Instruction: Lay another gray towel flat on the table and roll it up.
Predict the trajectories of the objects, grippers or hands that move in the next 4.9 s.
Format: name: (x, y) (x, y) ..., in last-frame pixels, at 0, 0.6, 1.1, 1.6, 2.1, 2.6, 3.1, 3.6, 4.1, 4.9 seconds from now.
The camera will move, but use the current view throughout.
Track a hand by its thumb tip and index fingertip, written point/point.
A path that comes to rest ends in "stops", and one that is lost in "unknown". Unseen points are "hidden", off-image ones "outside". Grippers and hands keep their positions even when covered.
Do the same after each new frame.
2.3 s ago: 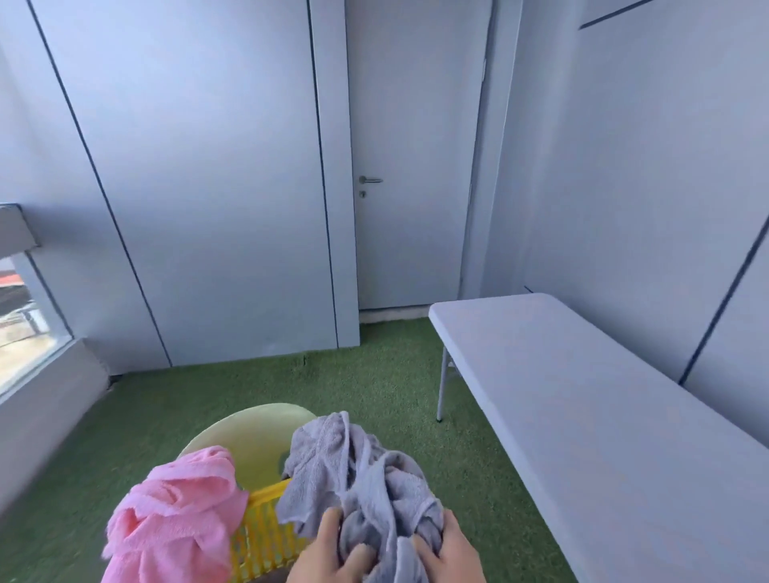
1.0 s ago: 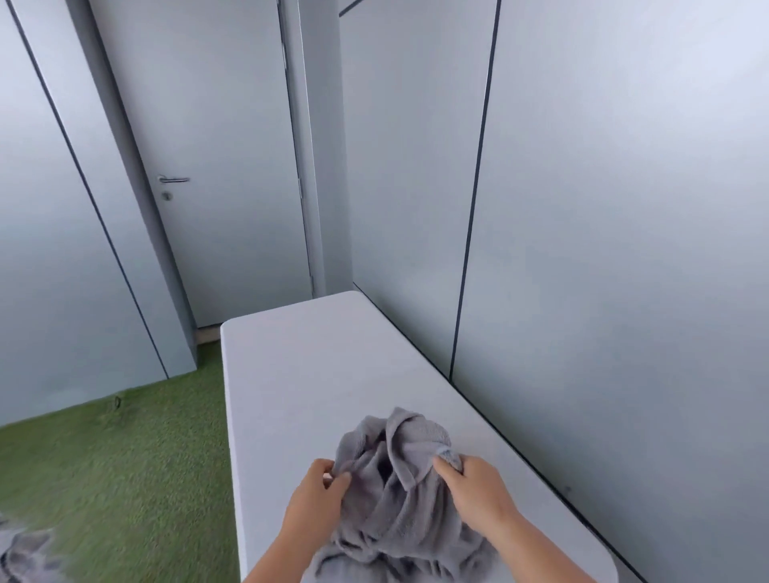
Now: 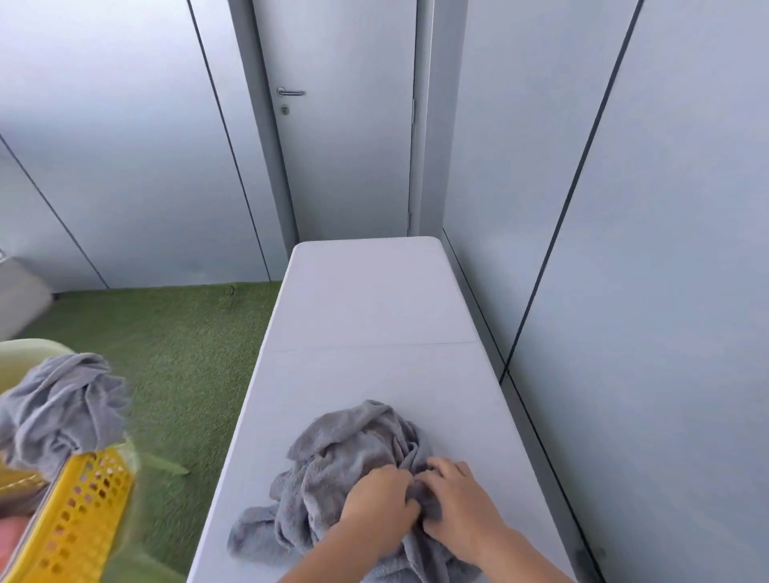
gray towel: (351, 487) (349, 491) (325, 455) (342, 487) (357, 463) (368, 342) (350, 345) (336, 378) (326, 385) (429, 426)
left hand: (409, 499)/(405, 499) (304, 444)/(273, 430) (196, 371)/(190, 386) (218, 452)/(219, 452) (333, 458)/(334, 440) (278, 335)/(290, 284) (248, 296)/(235, 302) (265, 347)/(259, 360) (305, 367)/(311, 389) (408, 410)/(411, 410)
right hand: (429, 518)/(417, 490) (434, 415)/(438, 416) (460, 373)/(449, 379) (413, 419)/(454, 427) (371, 465)/(372, 459) (475, 332)/(497, 338) (477, 304)/(482, 313) (398, 348)/(396, 351) (355, 373)/(362, 359) (457, 431)/(445, 420)

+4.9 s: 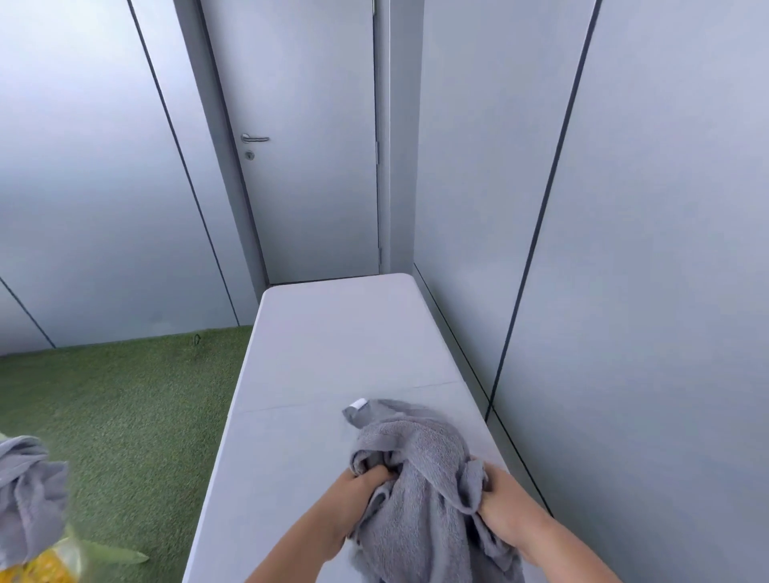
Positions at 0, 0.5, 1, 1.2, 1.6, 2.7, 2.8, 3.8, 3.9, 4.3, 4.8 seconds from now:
gray towel: (423, 495) (386, 549) (376, 510) (362, 402) (318, 93) (355, 365) (353, 381) (368, 582) (374, 579) (358, 456) (358, 456)
left hand: (399, 479)/(402, 477) (293, 531)/(296, 534) outside (323, 380)/(330, 382) (156, 151)/(154, 135) (159, 455)/(176, 449) (137, 490)/(156, 493) outside outside outside outside
right hand: (454, 498)/(440, 486) (456, 501)/(444, 503) (398, 552)/(380, 540) (400, 366)/(383, 369) (488, 128)/(474, 109) (545, 404)/(533, 401) (563, 427)/(546, 418) outside outside outside outside

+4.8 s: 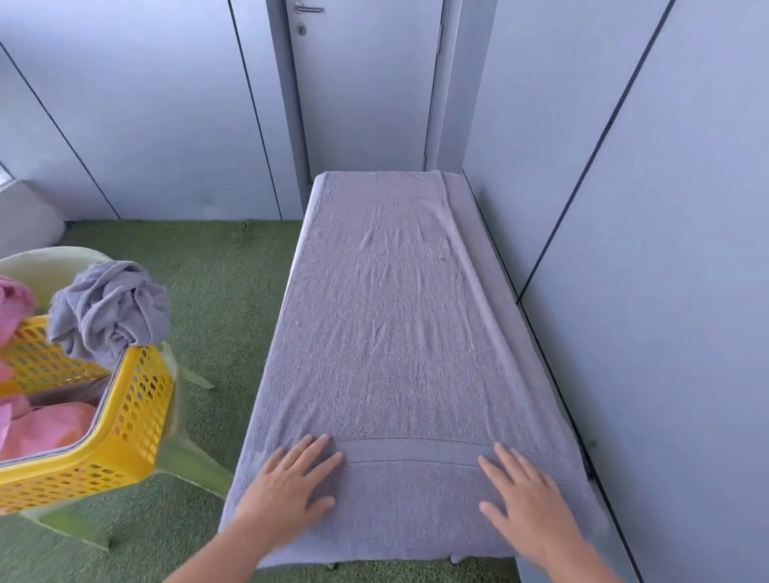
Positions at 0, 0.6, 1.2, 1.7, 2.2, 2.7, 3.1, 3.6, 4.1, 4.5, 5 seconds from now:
gray towel: (390, 331) (390, 331) (390, 331) (390, 331) (390, 331) (390, 331) (390, 331) (390, 331) (390, 331) (407, 345) (414, 351)
left hand: (327, 505)/(330, 461) (394, 420)/(393, 385) (346, 337)/(339, 313) (337, 322)/(320, 301) (316, 333)/(300, 314) (402, 393)/(394, 367) (339, 400)/(327, 374) (267, 504)/(263, 462) (260, 513)/(253, 478) (229, 547)/(229, 557) (209, 554)/(212, 553)
right hand: (482, 502)/(483, 453) (442, 419)/(438, 385) (494, 346)/(495, 326) (486, 323)/(499, 304) (500, 341)/(508, 324) (431, 397)/(429, 367) (494, 399)/(500, 373) (524, 507)/(524, 470) (571, 508)/(575, 476) (593, 514)/(588, 535) (615, 528)/(620, 532)

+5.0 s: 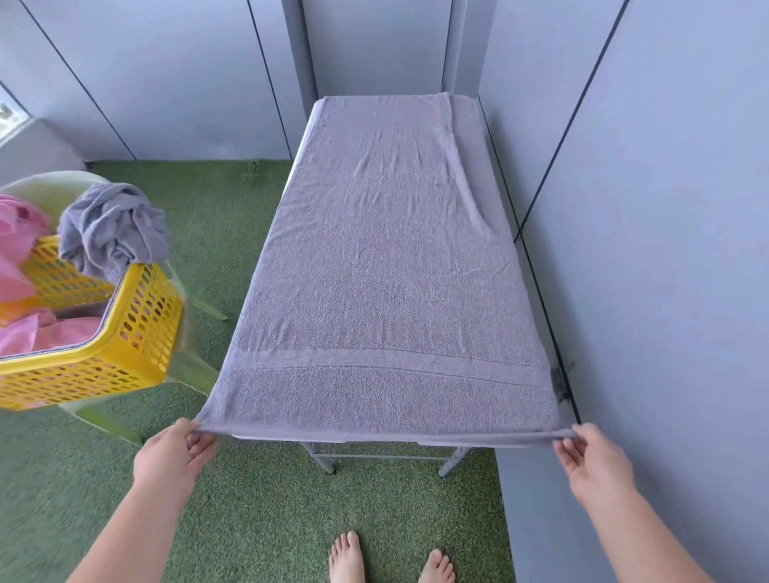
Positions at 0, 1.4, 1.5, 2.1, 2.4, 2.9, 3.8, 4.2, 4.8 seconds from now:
gray towel: (387, 262) (384, 244) (380, 243) (375, 238) (382, 235) (382, 235) (382, 227) (384, 225) (383, 218)
left hand: (196, 429)/(199, 429) (223, 382)/(227, 381) (224, 382)/(228, 375) (225, 379)/(222, 384) (238, 362)/(245, 349) (242, 352)/(238, 359) (251, 344)/(255, 346) (253, 351)/(266, 334) (254, 331)/(264, 318)
right hand: (571, 430)/(575, 433) (542, 370)/(536, 369) (541, 382)/(535, 374) (535, 362)/(548, 375) (537, 364)/(532, 352) (530, 358)/(542, 364) (520, 335)/(517, 346) (524, 357)/(511, 343) (517, 331)/(508, 327)

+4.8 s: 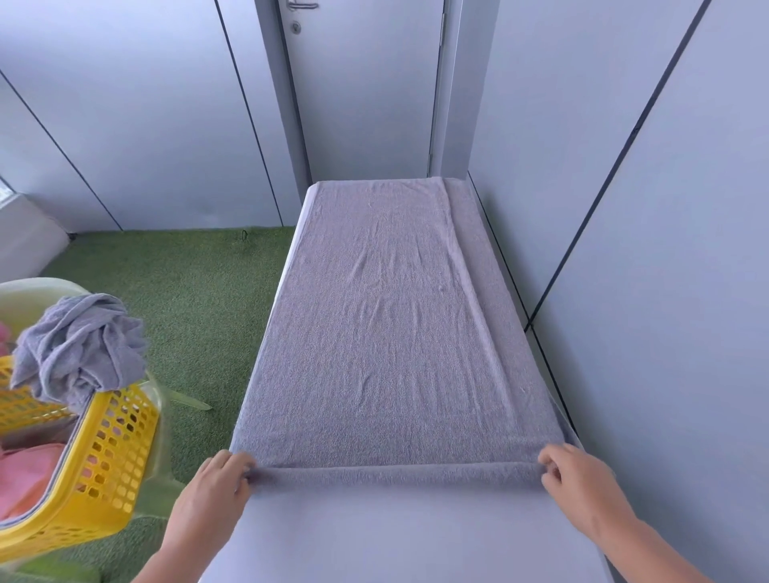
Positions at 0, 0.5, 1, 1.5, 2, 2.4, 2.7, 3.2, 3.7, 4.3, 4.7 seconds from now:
left hand: (240, 494)/(252, 478) (240, 495)/(240, 503) (253, 500)/(263, 478) (246, 475)/(255, 469) (248, 487)/(251, 481) (246, 474)/(259, 453) (300, 489)/(306, 463) (289, 473)/(293, 478) (292, 478)/(303, 460) (286, 470)/(299, 459) (293, 479)/(293, 474)
right hand: (557, 482)/(547, 479) (552, 474)/(571, 489) (555, 492)/(540, 471) (549, 471)/(545, 469) (559, 490)/(570, 498) (550, 472)/(534, 458) (521, 502)/(513, 470) (509, 473)/(497, 465) (508, 477)/(502, 474) (515, 468)/(503, 457) (511, 475)/(520, 478)

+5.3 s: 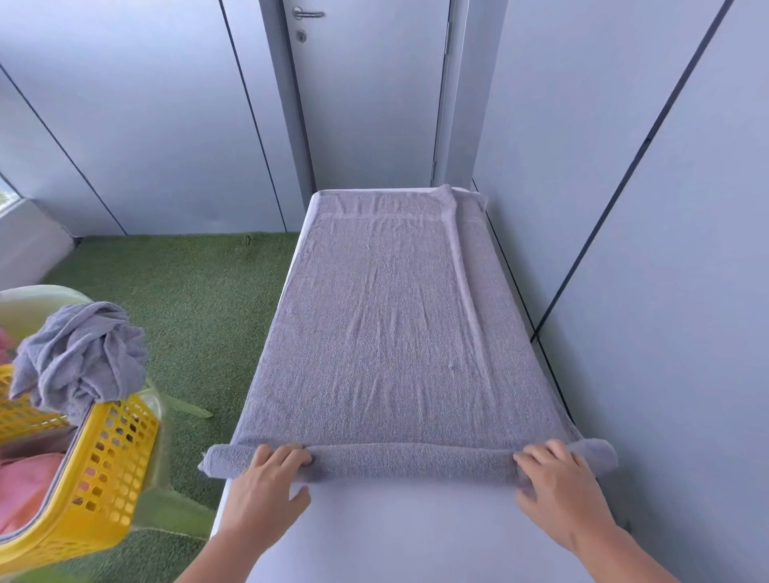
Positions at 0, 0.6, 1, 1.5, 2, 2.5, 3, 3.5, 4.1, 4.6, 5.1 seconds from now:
gray towel: (396, 355) (397, 358) (396, 359) (397, 356) (401, 370) (398, 363) (399, 369) (402, 377) (401, 369) (401, 372) (403, 377)
left hand: (304, 505)/(309, 476) (287, 469)/(296, 461) (300, 482)/(300, 465) (299, 466)/(309, 462) (301, 481)/(300, 486) (300, 491)/(306, 469) (293, 466)/(304, 463) (301, 486)/(291, 496) (307, 489)/(316, 466) (296, 468)/(307, 467) (305, 471)/(308, 471)
right hand: (530, 500)/(526, 483) (529, 479)/(520, 477) (521, 487)/(525, 490) (522, 489)/(507, 463) (517, 472)/(535, 488) (512, 475)/(513, 474) (522, 473)/(516, 471) (522, 486)/(535, 498) (521, 489)/(522, 489) (519, 484)/(505, 462) (514, 476)/(519, 482)

